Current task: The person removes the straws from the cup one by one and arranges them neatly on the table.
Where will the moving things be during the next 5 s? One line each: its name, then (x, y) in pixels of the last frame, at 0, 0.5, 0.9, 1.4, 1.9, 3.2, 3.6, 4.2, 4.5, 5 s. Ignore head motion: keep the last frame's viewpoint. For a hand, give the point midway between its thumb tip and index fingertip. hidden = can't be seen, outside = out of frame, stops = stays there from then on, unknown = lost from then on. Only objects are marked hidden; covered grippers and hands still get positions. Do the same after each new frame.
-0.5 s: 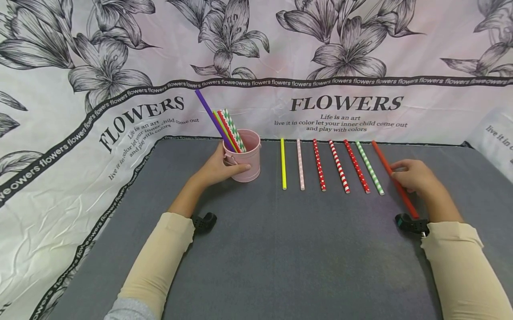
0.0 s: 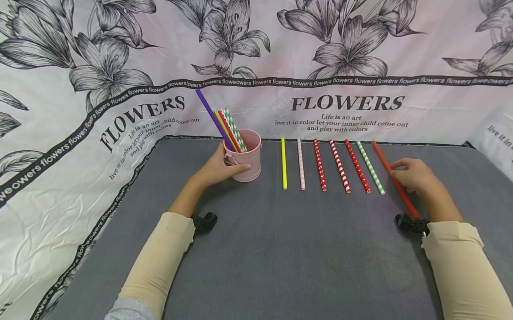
thick purple straw: (217, 122) (217, 122) (217, 122) (217, 122) (217, 122) (222, 108) (237, 94) (271, 92) (277, 103) (300, 138)
right hand: (395, 171) (394, 161) (378, 145) (290, 133) (239, 140) (236, 136) (241, 117) (267, 100) (276, 115) (309, 149)

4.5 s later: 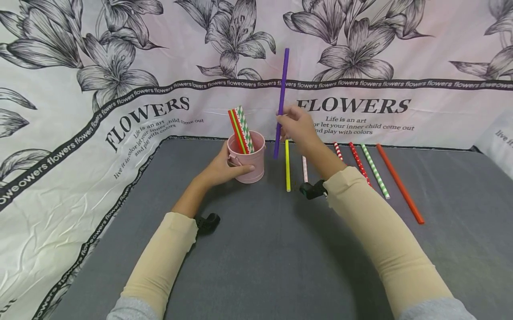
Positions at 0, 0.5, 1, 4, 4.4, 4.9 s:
thick purple straw: (281, 105) (304, 141) (348, 163) hidden (419, 183) (419, 183)
right hand: (281, 116) (313, 151) (351, 166) unknown

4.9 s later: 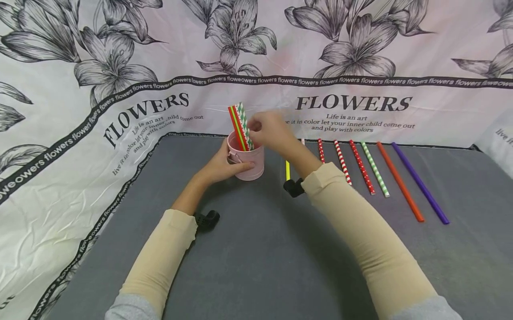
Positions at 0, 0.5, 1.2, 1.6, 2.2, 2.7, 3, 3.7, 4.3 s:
white straw with small red dots: hidden (234, 122) (236, 120) (243, 117) (259, 112) (265, 129) (272, 143) (282, 179) (286, 211)
right hand: (253, 133) (245, 143) (245, 139) (247, 125) (264, 106) (268, 122) (273, 135) (283, 173) (286, 204)

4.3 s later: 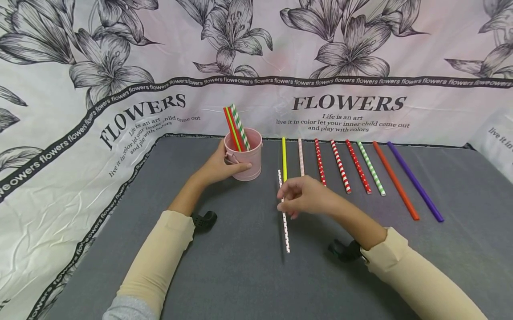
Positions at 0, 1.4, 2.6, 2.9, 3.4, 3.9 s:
white straw with small red dots: (284, 211) (284, 235) stops
right hand: (283, 204) (285, 228) (265, 174) (254, 145) (248, 137) (244, 140)

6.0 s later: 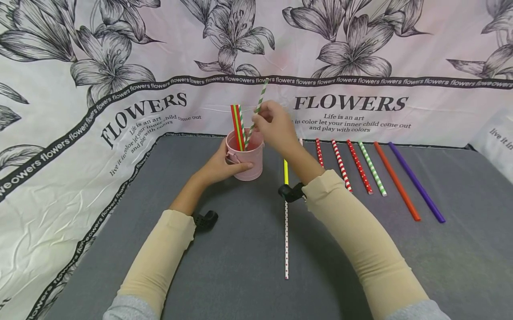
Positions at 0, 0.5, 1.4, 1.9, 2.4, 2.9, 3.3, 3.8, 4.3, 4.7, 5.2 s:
light green and white striped straw: (256, 114) (273, 108) (271, 168) (285, 190) (298, 219) (307, 229) (310, 234) stops
right hand: (258, 115) (277, 104) (272, 158) (285, 177) (300, 201) (308, 207) (307, 213) (303, 206) (268, 157) (258, 140) (254, 139)

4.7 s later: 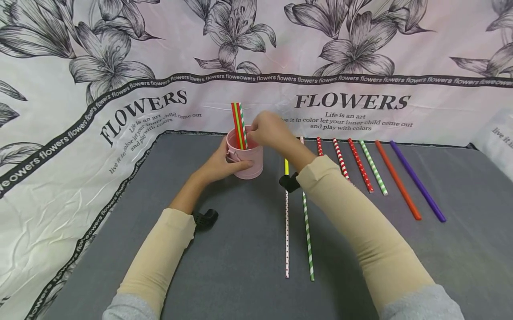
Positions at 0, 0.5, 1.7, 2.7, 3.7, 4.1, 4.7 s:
teal and white striped straw: (244, 125) (243, 125) (242, 124) (254, 112) (279, 97) (287, 111) (293, 148)
right hand: (259, 138) (255, 137) (253, 140) (259, 121) (281, 102) (292, 114) (300, 149)

